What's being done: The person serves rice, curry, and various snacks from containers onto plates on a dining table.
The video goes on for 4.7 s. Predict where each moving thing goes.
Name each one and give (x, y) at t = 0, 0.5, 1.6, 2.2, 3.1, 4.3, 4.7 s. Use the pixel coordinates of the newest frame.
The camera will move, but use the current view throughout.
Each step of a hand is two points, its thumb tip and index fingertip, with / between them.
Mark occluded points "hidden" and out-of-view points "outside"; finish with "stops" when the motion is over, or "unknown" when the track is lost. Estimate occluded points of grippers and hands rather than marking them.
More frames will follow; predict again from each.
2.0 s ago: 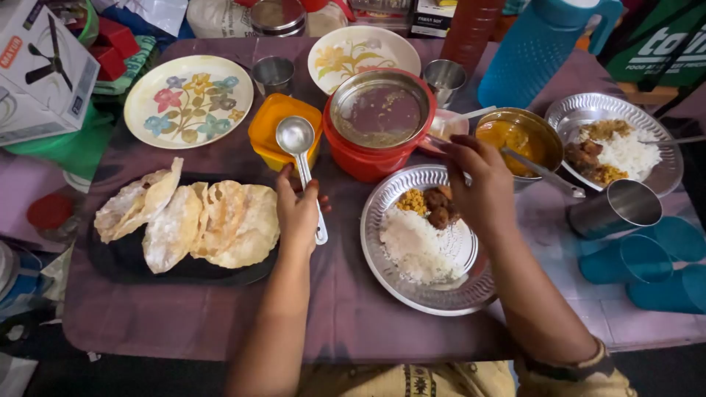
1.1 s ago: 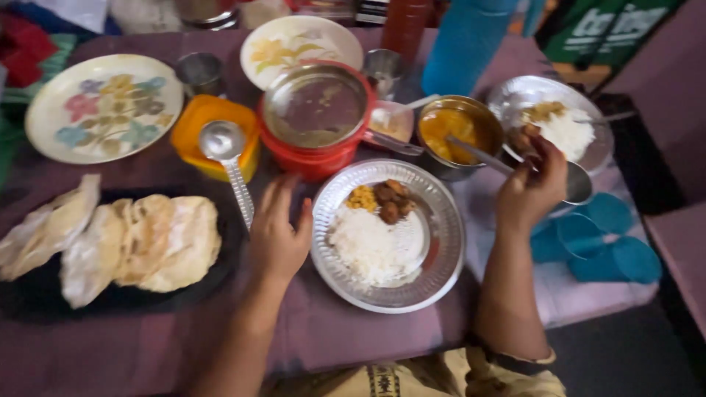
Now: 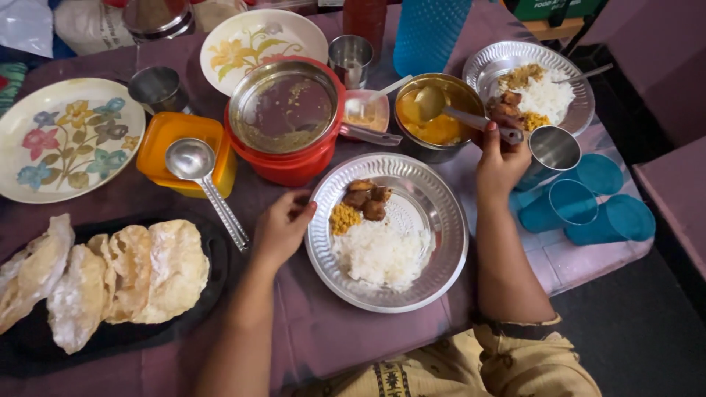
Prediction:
long steel curry ladle: (463, 116) (466, 119) (469, 113) (470, 123) (469, 180) (482, 194) (473, 184)
left hand: (315, 206)/(307, 193) (313, 209)/(308, 192) (319, 219)/(313, 204) (313, 214)/(311, 205) (308, 211)/(308, 206) (303, 214)/(303, 208) (304, 216)/(304, 209)
right hand: (494, 124)/(495, 118) (492, 125)/(492, 120) (490, 126)/(493, 120) (508, 132)/(507, 133) (527, 171)/(521, 167) (541, 190)/(538, 185) (527, 180)/(522, 176)

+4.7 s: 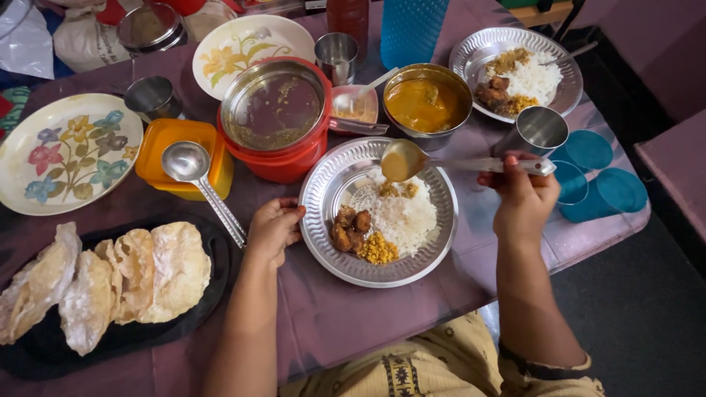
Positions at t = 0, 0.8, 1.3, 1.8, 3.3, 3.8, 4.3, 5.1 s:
long steel curry ladle: (461, 164) (471, 167) (467, 166) (448, 117) stops
cream plate with multicolored flowers: (66, 153) (66, 153) (66, 153) (66, 153) (66, 153) (66, 153) (83, 144) (76, 88)
left hand: (302, 208)/(301, 202) (301, 209)/(301, 202) (303, 208)/(302, 201) (307, 207)/(307, 198) (296, 210)/(290, 197) (85, 124)/(70, 122) (131, 159)/(128, 157) (58, 140)/(35, 112)
right hand: (513, 159)/(509, 156) (523, 163)/(519, 161) (505, 171)/(504, 162) (491, 126)/(486, 121) (422, 166)/(420, 165) (423, 165)/(423, 163) (427, 159)/(426, 158) (430, 159)/(428, 156)

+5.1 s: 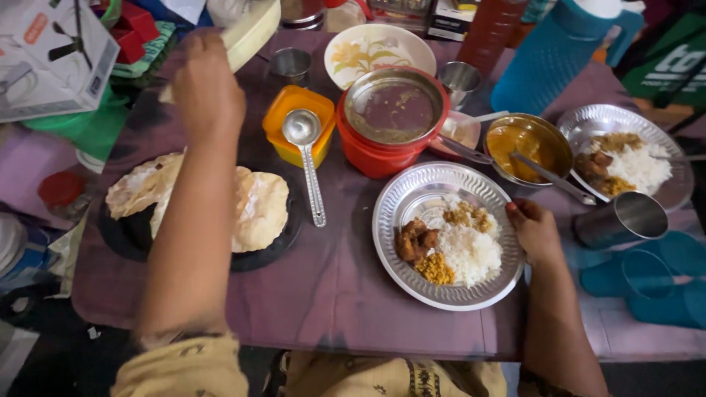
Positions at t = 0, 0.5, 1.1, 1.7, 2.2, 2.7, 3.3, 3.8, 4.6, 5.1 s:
steel plate with rice and sides: (449, 235) (476, 262) (545, 238) (537, 253) (424, 218) (185, 51) (216, 96) (214, 102) (201, 103) (201, 103)
cream plate with multicolored flowers: (240, 42) (369, 183) (337, 307) (414, 256) (420, 249) (426, 243) stops
left hand: (220, 78)/(215, 51) (300, 238)/(319, 222) (231, 357)/(249, 337) (346, 286)/(356, 284) (323, 235)/(328, 209) (330, 183)/(316, 148) (324, 192)/(305, 158) (344, 193)/(321, 153) (368, 213)/(354, 176) (389, 168)/(371, 131)
right hand: (510, 206)/(508, 203) (540, 224)/(533, 222) (644, 236)/(641, 234) (637, 249)/(635, 245) (521, 173)/(512, 169) (275, 53)/(279, 50) (270, 102)/(289, 96) (258, 129)/(252, 107) (424, 139)/(418, 132) (417, 149)/(414, 142)

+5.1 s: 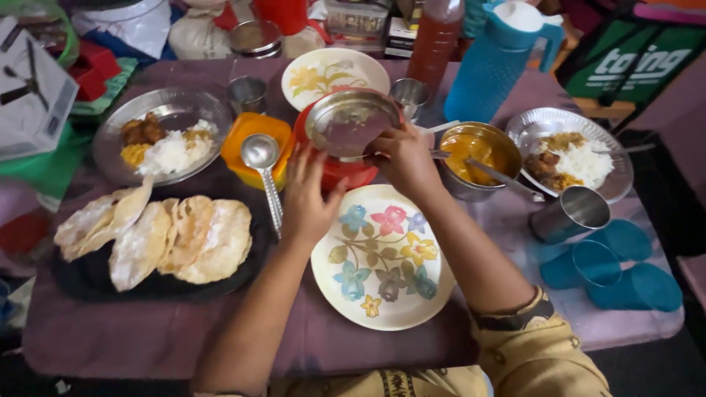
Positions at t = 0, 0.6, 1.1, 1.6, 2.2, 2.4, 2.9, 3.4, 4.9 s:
round steel lid: (352, 122) (344, 118) (344, 120) (429, 86) (482, 136) (493, 132) (493, 132) hidden hidden
red plastic lid: (344, 161) (344, 161) (344, 161) (344, 161) (344, 161) (344, 161) (432, 84) (488, 131) (485, 133)
red rice container: (344, 172) (344, 172) (344, 172) (344, 172) (344, 172) (344, 172) (344, 172) (345, 138) (351, 136)
steel rice serving spoon: (437, 153) (437, 153) (437, 153) (437, 153) (437, 153) (437, 153) (437, 153) (437, 153) (409, 149)
left hand: (347, 181)/(326, 148) (345, 184)/(324, 150) (344, 186)/(326, 153) (345, 187)/(324, 154) (348, 186)/(332, 154) (347, 186)/(331, 153) (346, 187)/(321, 147) (330, 181)/(314, 147) (335, 170)/(317, 145)
right hand: (372, 161)/(369, 154) (381, 162)/(378, 154) (374, 156)/(363, 151) (452, 141)/(447, 130) (476, 179)/(478, 166) (425, 167)/(422, 145) (445, 149)/(438, 138) (463, 166)/(465, 140) (433, 162)/(428, 158)

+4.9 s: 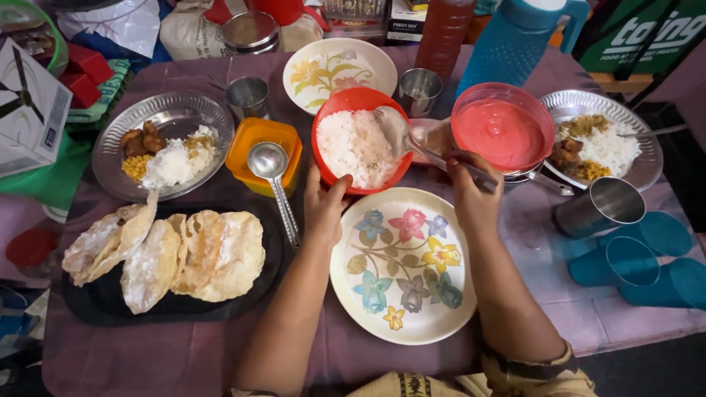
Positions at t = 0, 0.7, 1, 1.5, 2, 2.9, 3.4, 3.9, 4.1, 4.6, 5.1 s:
cream plate with multicolored flowers: (404, 265) (404, 265) (404, 265) (404, 265) (404, 265) (391, 264) (390, 269) (388, 270) (393, 269) (415, 267) (413, 270)
steel rice serving spoon: (425, 151) (407, 159) (418, 158) (416, 152) (417, 153) (428, 142) (435, 184) (441, 182) (443, 175) (445, 141) (403, 144)
left hand: (347, 178)/(326, 151) (349, 179)/(331, 155) (348, 177)/(325, 152) (341, 171)/(316, 153) (336, 168)/(325, 160) (332, 210)/(333, 213) (327, 209)/(331, 215) (329, 210)/(332, 215) (338, 214)/(337, 215) (358, 212)/(351, 209) (350, 171)/(325, 157)
right hand: (452, 163)/(446, 158) (444, 162)/(435, 160) (466, 158)/(452, 158) (476, 158)/(460, 156) (468, 157)/(455, 154) (488, 151)/(474, 147) (488, 172)/(477, 170) (507, 183)/(495, 171) (508, 169)/(495, 162) (496, 150)/(483, 148) (420, 155)/(418, 149)

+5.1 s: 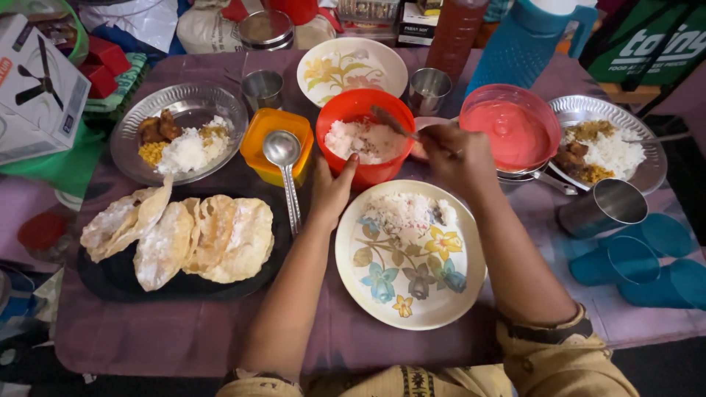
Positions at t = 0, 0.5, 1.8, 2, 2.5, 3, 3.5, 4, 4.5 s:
red plastic lid: (510, 127) (510, 127) (510, 127) (510, 127) (510, 127) (510, 127) (510, 127) (510, 127) (501, 114)
steel rice serving spoon: (406, 130) (416, 138) (467, 177) (472, 200) (462, 209) (496, 194) (418, 130) (380, 159) (375, 168)
left hand: (354, 158)/(329, 145) (355, 162)/(335, 142) (346, 164)/(323, 143) (347, 165)/(320, 142) (347, 166)/(318, 142) (355, 168)/(312, 140) (344, 165)/(322, 138) (354, 169)/(332, 138) (384, 195)/(387, 177)
right hand: (423, 142)/(421, 136) (450, 128)/(442, 126) (538, 181)/(521, 178) (531, 201)/(516, 201) (511, 214)/(502, 212) (556, 210)/(544, 208) (466, 123)/(454, 124) (418, 208)/(409, 177) (490, 163)/(490, 143)

